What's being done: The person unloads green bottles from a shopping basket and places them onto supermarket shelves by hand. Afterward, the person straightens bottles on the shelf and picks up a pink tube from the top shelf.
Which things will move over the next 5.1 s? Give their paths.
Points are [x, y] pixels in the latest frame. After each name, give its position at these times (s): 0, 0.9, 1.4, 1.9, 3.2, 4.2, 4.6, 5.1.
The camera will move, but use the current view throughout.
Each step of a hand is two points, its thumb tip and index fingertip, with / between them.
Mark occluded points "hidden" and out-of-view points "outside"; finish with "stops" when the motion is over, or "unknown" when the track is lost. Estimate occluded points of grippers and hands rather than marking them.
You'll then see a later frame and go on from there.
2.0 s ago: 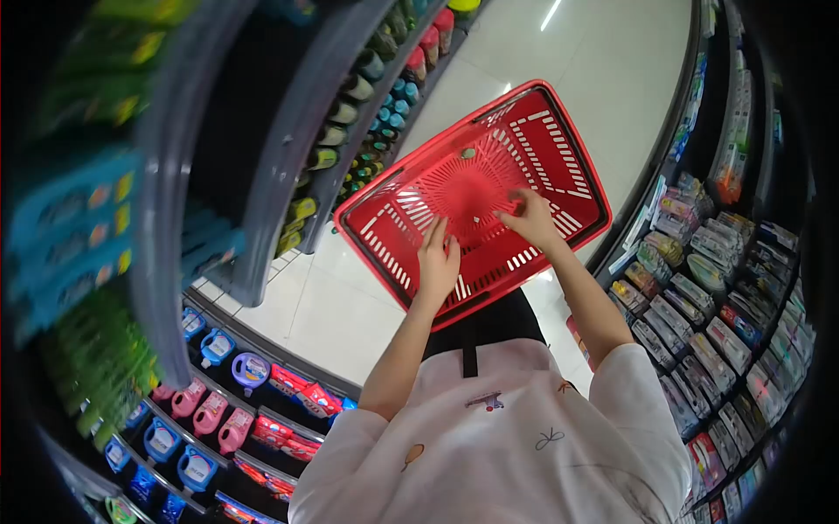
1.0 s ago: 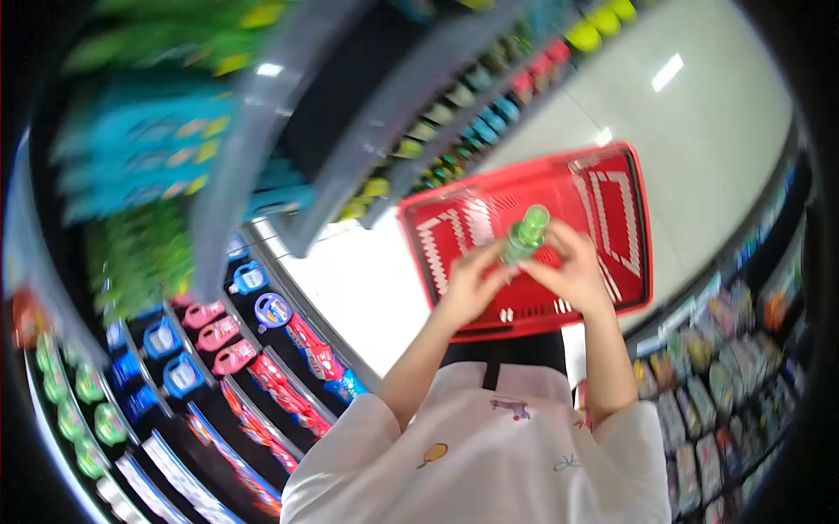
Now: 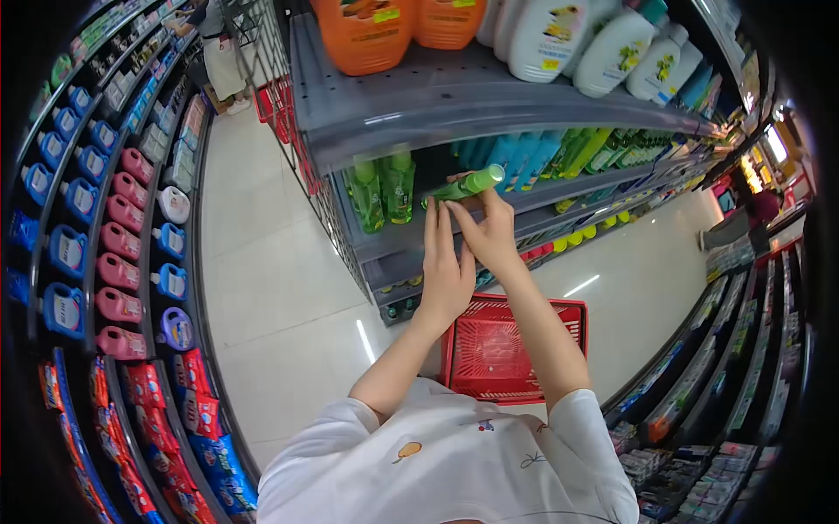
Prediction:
green spray bottle: [463, 187] [431, 177] stops
left hand: [466, 242]/[442, 199] [452, 309]/[452, 276] [402, 392]/[399, 392] [425, 444]/[417, 441] [462, 472]/[461, 471] [580, 267]/[580, 251] [580, 185]/[567, 163] [575, 182]/[559, 158]
right hand: [453, 203]/[461, 180] [475, 279]/[483, 245] [496, 438]/[496, 434] [536, 443]/[536, 438] [536, 482]/[536, 476] [636, 305]/[633, 296] [591, 173]/[588, 166] [579, 170]/[579, 169]

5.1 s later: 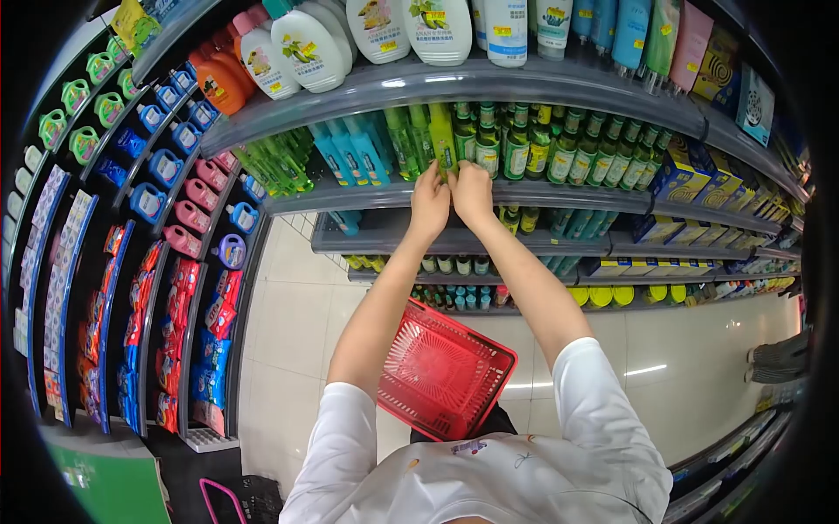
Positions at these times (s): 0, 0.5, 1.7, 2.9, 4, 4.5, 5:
left hand: [442, 186]/[431, 160] [476, 177]/[470, 163] [473, 248]/[473, 224] [424, 475]/[431, 463] [424, 488]/[436, 483] [327, 50]/[265, 27] [337, 34]/[270, 13]
right hand: [451, 173]/[460, 173] [486, 168]/[497, 166] [500, 277]/[516, 251] [432, 472]/[434, 455] [398, 500]/[404, 481] [535, 445]/[536, 441] [552, 410]/[553, 407]

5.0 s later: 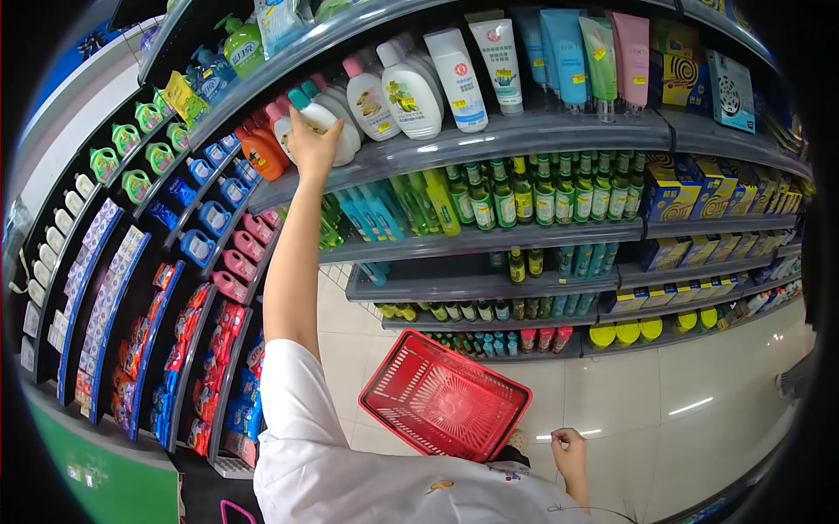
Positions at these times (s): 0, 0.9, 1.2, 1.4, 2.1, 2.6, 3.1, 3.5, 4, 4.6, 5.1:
white lotion bottle with teal cap: [325, 130] [361, 105] [370, 101] [367, 104] [367, 114] stops
left hand: [342, 122]/[291, 106] [379, 103]/[320, 79] [385, 98]/[334, 84] [383, 107]/[333, 92] [385, 331]/[406, 307] outside [180, 509]/outside [242, 502]/[261, 504] [423, 513]/[434, 500] [439, 500]/[448, 485] [434, 473]/[438, 457]
right hand: [554, 439]/[555, 436] [479, 357]/[479, 351] [486, 384]/[485, 379] [495, 400]/[493, 396] [462, 458]/[465, 454] [441, 470]/[445, 466] [418, 479]/[420, 475] [411, 500]/[415, 497] [460, 501]/[463, 498] outside outside

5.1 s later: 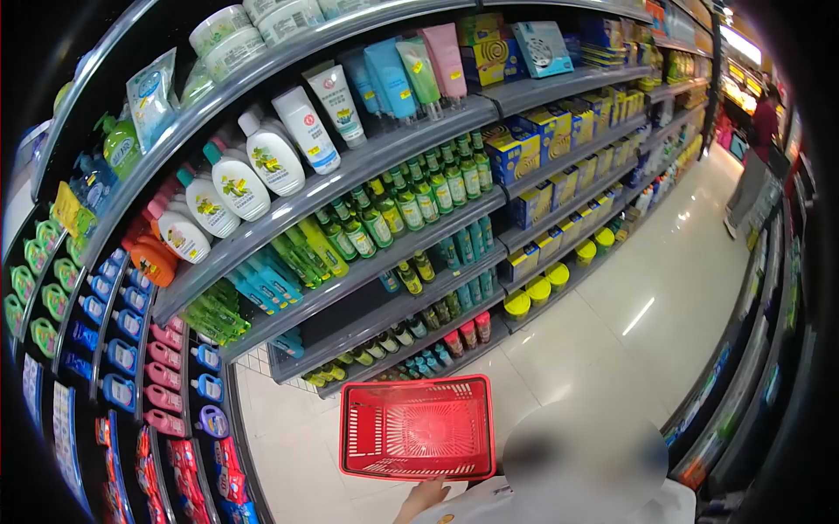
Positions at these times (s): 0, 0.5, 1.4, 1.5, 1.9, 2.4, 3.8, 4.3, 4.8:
left hand: [452, 487]/[445, 473] [541, 436]/[526, 431] [557, 423]/[547, 419] [557, 424]/[548, 419] [559, 421]/[550, 417] [563, 414]/[557, 408] [568, 399]/[563, 394] [575, 333]/[570, 330] [590, 248]/[586, 247]
right hand: [581, 471]/[586, 473] [630, 376]/[628, 379] [619, 393]/[619, 395] [616, 397]/[618, 400] [618, 383]/[618, 388] [631, 394]/[632, 398] [634, 389]/[634, 393] [632, 347]/[633, 352] [617, 179]/[614, 180]

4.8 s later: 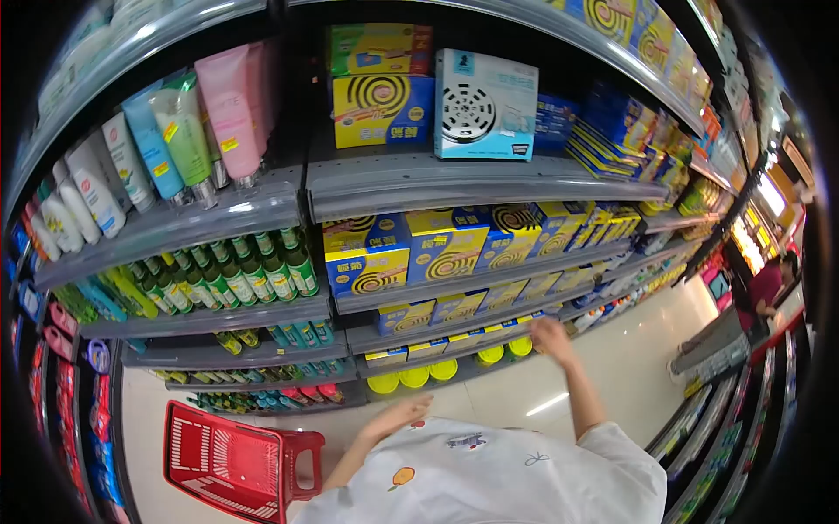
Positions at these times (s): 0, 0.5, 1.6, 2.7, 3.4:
pink tube: [232, 114] [232, 114] [237, 89] [301, 517] outside
left hand: [428, 413]/[432, 402] [344, 242]/[348, 202] [240, 189]/[201, 157] outside/[268, 519] outside/[230, 523]
right hand: [531, 331]/[528, 327] [479, 163]/[473, 153] [234, 162]/[241, 132] [294, 494]/[263, 474] outside/[235, 515]

